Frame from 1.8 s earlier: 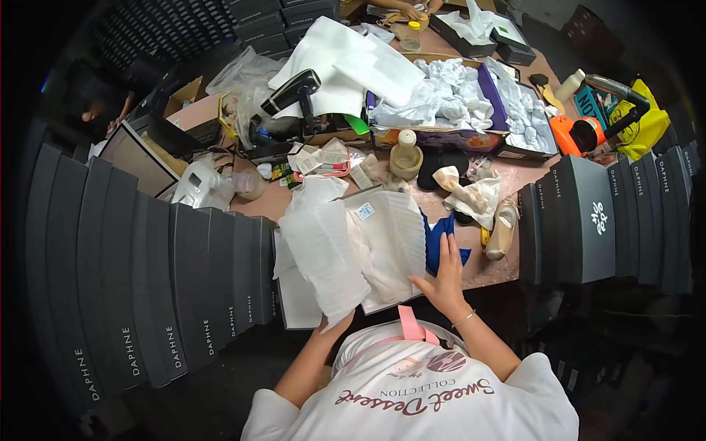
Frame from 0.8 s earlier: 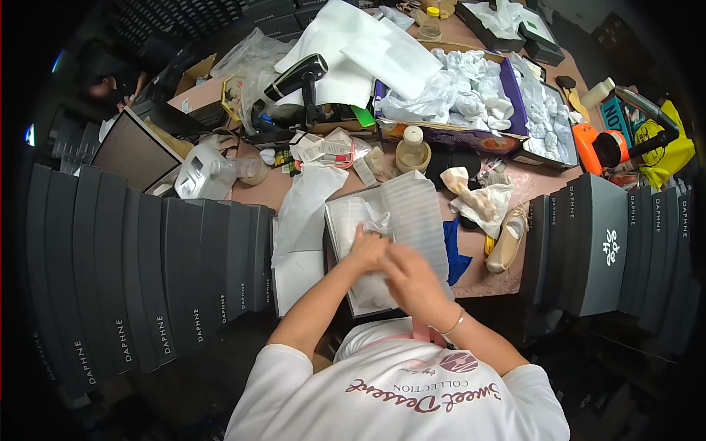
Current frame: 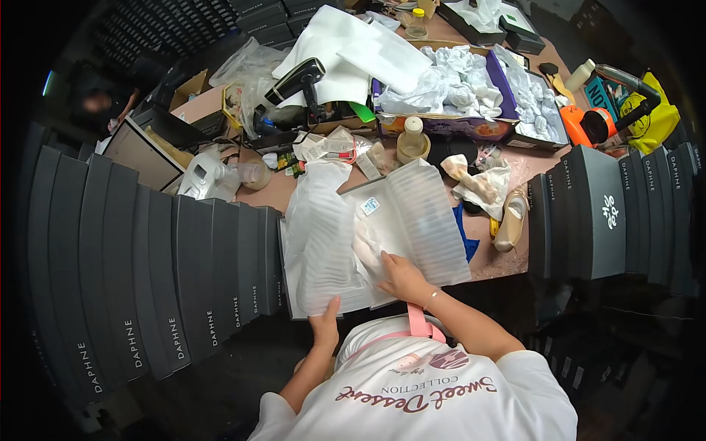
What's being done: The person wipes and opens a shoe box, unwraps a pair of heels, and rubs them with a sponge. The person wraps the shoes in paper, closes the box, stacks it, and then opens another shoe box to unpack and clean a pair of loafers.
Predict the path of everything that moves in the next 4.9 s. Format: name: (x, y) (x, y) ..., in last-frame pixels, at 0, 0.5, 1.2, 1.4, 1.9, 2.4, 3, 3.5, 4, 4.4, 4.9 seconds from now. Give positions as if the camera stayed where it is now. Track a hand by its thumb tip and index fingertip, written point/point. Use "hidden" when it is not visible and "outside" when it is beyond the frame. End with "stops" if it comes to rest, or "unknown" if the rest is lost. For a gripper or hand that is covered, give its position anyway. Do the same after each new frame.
translucent ribbed wrapping sheet: (386, 237) (395, 229) (411, 225) stops
white shoe dust bag: (319, 190) (319, 190) (324, 183) (319, 183) (365, 246) (382, 263) (448, 290) (369, 314) (320, 279) (307, 286) (314, 237)
beige high heel: (512, 219) (512, 219) (512, 219) (512, 219) (512, 219) (514, 221) (458, 288) (416, 281) (365, 255) (345, 275) (341, 238)
left hand: (333, 298)/(325, 289) (364, 301)/(366, 290) (347, 215)/(335, 196) (308, 203)/(304, 194) (351, 270)/(350, 250) (353, 255)/(356, 238) (406, 283)/(404, 274) (372, 303)/(369, 290) (331, 317)/(330, 310) (268, 273)/(283, 264) (358, 310)/(361, 307)
right hand: (386, 277)/(386, 260) (373, 277)/(370, 261) (511, 245)/(525, 221) (485, 233)/(496, 201) (377, 244)/(371, 244) (500, 246)/(523, 229) (492, 322)/(468, 301) (466, 285)/(428, 284) (373, 301)/(364, 276) (390, 299)/(377, 288) (365, 294)/(355, 277)

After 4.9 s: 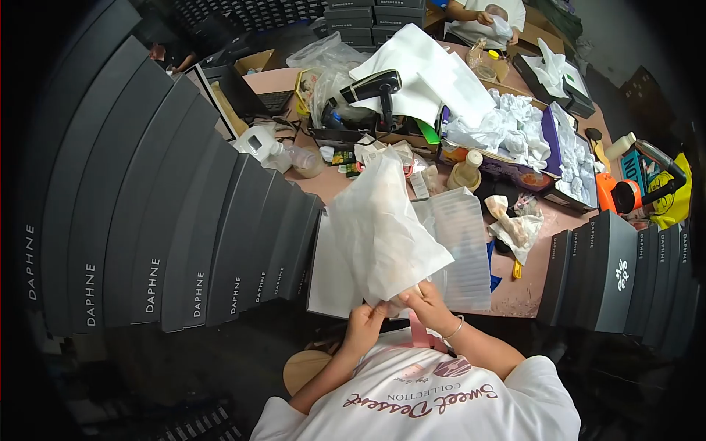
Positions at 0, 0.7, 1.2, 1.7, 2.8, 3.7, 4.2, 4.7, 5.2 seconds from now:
grey shoe box base with white interior: (419, 226) (419, 226) (419, 226) (453, 212) (445, 274) (668, 338) hidden hidden hidden
grey shoe box lid with white logo: (332, 267) (332, 267) (332, 267) (332, 267) (407, 256) hidden hidden hidden hidden
white shoe dust bag: (383, 232) (340, 266) (415, 245) (415, 245) hidden hidden hidden hidden hidden
beige high heel: (388, 243) (347, 272) (416, 249) (418, 249) hidden hidden hidden hidden hidden
blue cloth: (493, 270) (493, 270) (493, 270) (493, 270) (493, 270) (493, 270) (493, 270) (478, 263) (508, 260)
left hand: (391, 313)/(392, 310) (346, 298)/(347, 289) (401, 243)/(383, 224) (415, 254)/(402, 244) (385, 282)/(387, 278) unknown
right hand: (401, 299)/(395, 281) (368, 318)/(354, 298) (429, 300)/(432, 267) (475, 283)/(473, 271) (429, 253)/(436, 257) unknown

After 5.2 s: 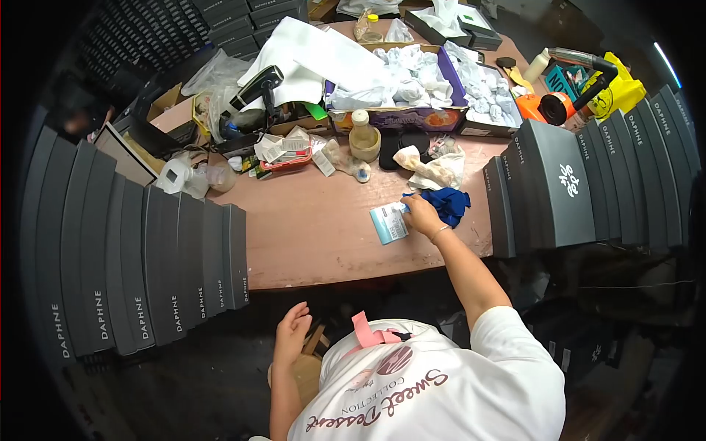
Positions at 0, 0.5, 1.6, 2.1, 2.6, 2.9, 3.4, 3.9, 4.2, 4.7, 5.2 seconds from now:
light blue card: (389, 223) (380, 227) (332, 177) (332, 177) (332, 177) (332, 177) (332, 177) (373, 218) (387, 198) (423, 98) (423, 98)
grey shoe box base with white interior: hidden hidden hidden hidden hidden hidden (248, 273) (309, 267) (333, 238) (344, 219) (332, 227)
grey shoe box lid with white logo: hidden hidden hidden hidden hidden hidden (225, 290) (304, 265) (330, 234) (342, 214) (327, 221)
left hand: (306, 320)/(303, 307) (336, 318)/(328, 306) unknown
right hand: (407, 217)/(403, 203) (381, 220)/(380, 209) unknown

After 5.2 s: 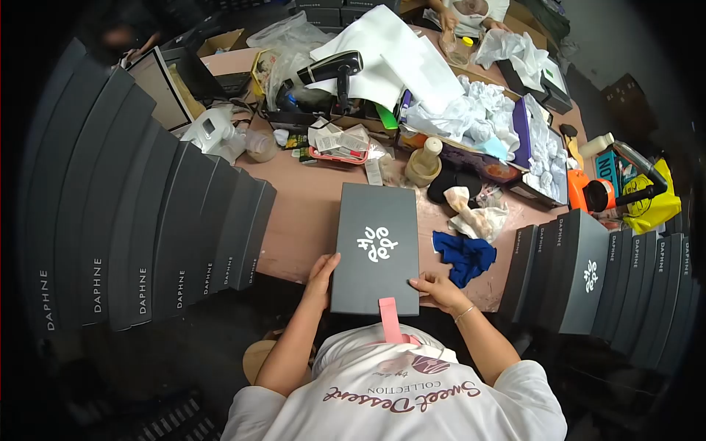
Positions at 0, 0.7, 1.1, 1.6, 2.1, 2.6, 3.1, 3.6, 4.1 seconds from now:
grey shoe box lid with white logo: (376, 248) (294, 233) stops
white shoe dust bag: hidden (376, 244) (381, 255) (347, 240) (333, 312) (300, 200) (315, 194) stops
black loafer with metal buckle: hidden (381, 250) (382, 256) (336, 247) (364, 285) (460, 249) (450, 243) stops
black loafer with metal buckle: hidden (348, 245) (348, 245) (348, 245) (348, 245) (348, 245) (358, 243) (313, 245) (325, 267)
white tissue paper sheet: hidden hidden hidden hidden hidden (374, 269) (366, 264) (377, 244) hidden
white paper stuffing wad: hidden hidden hidden hidden hidden hidden hidden (318, 241) (331, 265)
white paper stuffing wad: hidden hidden hidden hidden hidden (464, 252) (452, 243) stops
left hand: (337, 254)/(346, 258) (312, 266)/(308, 246) (349, 277)/(345, 265) (343, 288)/(336, 268) (316, 325)/(325, 289) (240, 225)/(240, 209) (342, 267)/(337, 250) (305, 239)/(323, 239) (310, 252)/(335, 254)
right hand: (411, 279)/(414, 287) (375, 259)/(383, 235) (398, 246)/(396, 231) (371, 273)/(371, 258) (395, 277)/(393, 252) (473, 281)/(481, 273) (353, 279)/(362, 271) (395, 248)/(400, 243) (340, 270)/(335, 257)

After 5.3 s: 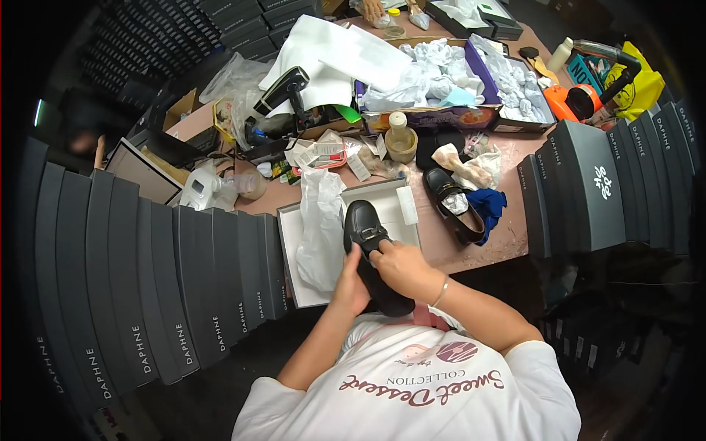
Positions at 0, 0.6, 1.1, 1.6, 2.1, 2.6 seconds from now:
black loafer with metal buckle: (453, 205) (453, 205) (453, 205) (453, 205) (432, 227) (407, 247)
black loafer with metal buckle: (375, 256) (374, 262) (380, 258) (333, 242) (311, 247) (311, 247)
white paper stuffing wad: (456, 203) (456, 203) (456, 203) (456, 203) (438, 228) (440, 258)
left hand: (350, 245)/(377, 243) (365, 263)/(367, 251) (376, 262)/(371, 243) (329, 253)/(310, 237) (416, 209)/(439, 208) (383, 231)/(416, 228)
right hand: (385, 263)/(376, 253) (379, 276)/(373, 265) (392, 263)/(384, 235) (432, 230)/(435, 190) (457, 260)/(453, 233) (455, 257)/(441, 250)

